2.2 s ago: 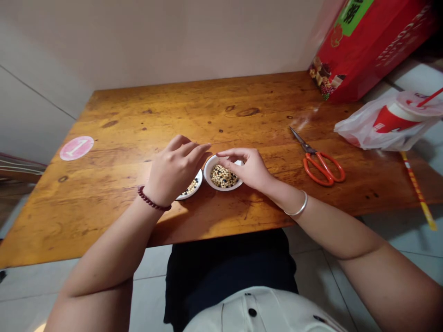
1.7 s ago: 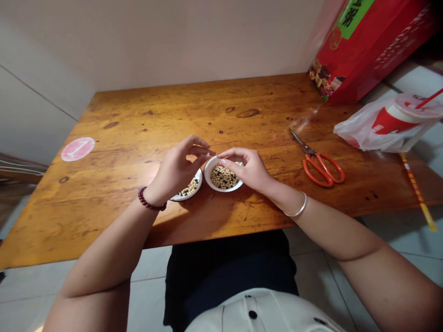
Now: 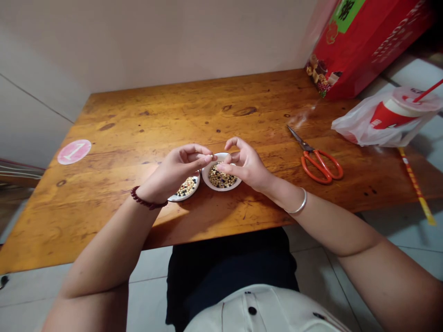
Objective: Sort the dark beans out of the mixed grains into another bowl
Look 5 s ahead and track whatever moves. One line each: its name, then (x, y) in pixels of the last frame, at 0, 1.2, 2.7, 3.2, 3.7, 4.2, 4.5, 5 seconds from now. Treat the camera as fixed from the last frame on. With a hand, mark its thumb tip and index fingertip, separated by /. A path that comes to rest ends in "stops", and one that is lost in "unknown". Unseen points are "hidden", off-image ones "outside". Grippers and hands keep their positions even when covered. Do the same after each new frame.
left hand: (214, 159)/(212, 157) (218, 161)/(215, 163) (204, 154)/(202, 154) (178, 178)/(176, 180) (185, 181)/(181, 180) (183, 182)/(182, 186) (183, 181)/(181, 185) (187, 180)/(187, 182)
right hand: (216, 170)/(227, 151) (216, 166)/(227, 152) (215, 164)/(214, 164) stops

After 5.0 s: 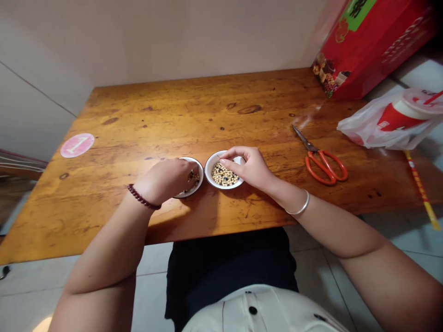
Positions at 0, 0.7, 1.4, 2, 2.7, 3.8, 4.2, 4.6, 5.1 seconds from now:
left hand: (189, 177)/(189, 178) (187, 174)/(181, 182) (221, 158)/(219, 155) (224, 164)/(216, 159) (223, 162)/(215, 160) (217, 155)/(216, 148) (219, 156)/(217, 149) (221, 158)/(218, 150) (223, 163)/(220, 154)
right hand: (220, 161)/(219, 159) (220, 160)/(220, 158) (223, 157)/(223, 157) (223, 163)/(223, 162) (222, 161)/(221, 162) (222, 156)/(221, 155) (220, 164)/(230, 148) (219, 167)/(232, 152) (219, 169)/(232, 155)

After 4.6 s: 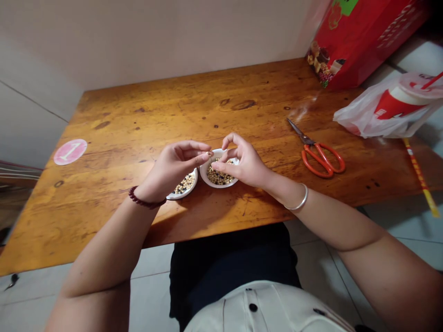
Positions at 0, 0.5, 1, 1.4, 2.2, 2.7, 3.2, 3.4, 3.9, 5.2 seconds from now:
small pinch of beans: (210, 153) (212, 158) (207, 150) (207, 151) (207, 150) (209, 153) (210, 158) (210, 158) (210, 158) (213, 165)
left hand: (212, 158)/(210, 150) (215, 164)/(212, 154) (209, 153)/(207, 147) (208, 153)/(208, 149) (208, 153)/(208, 150) (210, 156)/(208, 153) (211, 159)/(210, 157) (212, 160)/(209, 159) (216, 163)/(209, 159) (214, 170)/(209, 164)
right hand: (212, 168)/(224, 151) (212, 169)/(225, 154) (212, 160)/(212, 155) (215, 158)/(216, 156) (214, 160)/(213, 158) (211, 162)/(212, 153) (211, 164)/(223, 149) (211, 164)/(223, 149) (212, 166)/(222, 150) (216, 177)/(224, 153)

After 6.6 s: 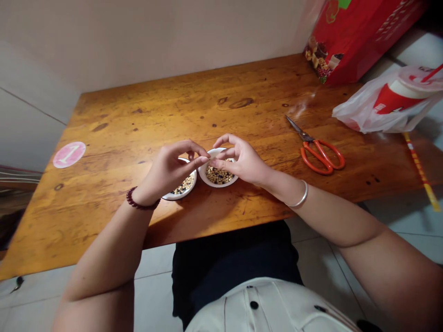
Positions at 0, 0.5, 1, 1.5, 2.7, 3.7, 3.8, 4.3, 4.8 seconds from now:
left hand: (209, 162)/(208, 160) (203, 160)/(208, 159) (205, 154)/(205, 155) (210, 155)/(195, 144) (212, 159)/(207, 154) (206, 160)/(205, 155) (199, 160)/(201, 154) (179, 182)/(183, 180) (178, 177)/(175, 185)
right hand: (208, 167)/(216, 149) (210, 166)/(211, 150) (212, 159)/(210, 157) (214, 156)/(213, 157) (213, 160)/(212, 161) (212, 163)/(209, 162) (213, 161)/(211, 161) (221, 148)/(219, 147) (218, 153)/(216, 150)

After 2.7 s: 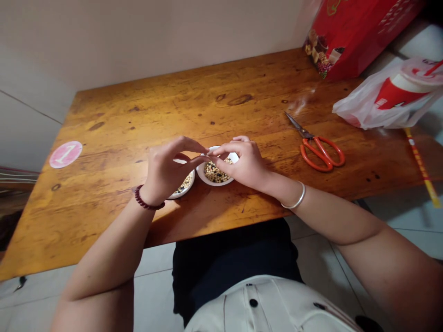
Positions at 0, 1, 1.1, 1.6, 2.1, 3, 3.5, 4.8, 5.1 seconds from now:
left hand: (209, 158)/(204, 152) (204, 159)/(202, 154) (196, 159)/(198, 153) (176, 181)/(181, 179) (176, 176)/(173, 184) (208, 156)/(209, 148) (209, 157)/(210, 149) (201, 149)/(205, 142) (201, 150)/(206, 143)
right hand: (210, 158)/(210, 159) (210, 161)/(207, 160) (211, 159)/(208, 160) (219, 146)/(217, 146) (216, 151)/(214, 148) (213, 157)/(214, 159) (214, 156)/(215, 158) (211, 152)/(207, 147) (212, 153)/(211, 148)

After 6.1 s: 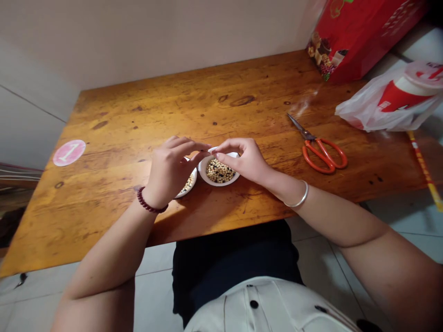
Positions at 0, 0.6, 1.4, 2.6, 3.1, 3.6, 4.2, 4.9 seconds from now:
left hand: (208, 154)/(210, 150) (209, 159)/(212, 153) (200, 156)/(211, 147) (211, 153)/(211, 148) (213, 152)/(211, 153) (214, 151)/(209, 157) (217, 153)/(213, 160) (216, 158)/(216, 157)
right hand: (212, 155)/(212, 154) (209, 164)/(219, 145) (211, 161)/(211, 144) (211, 157)/(214, 147) (211, 161)/(221, 145) (210, 162)/(220, 148) stops

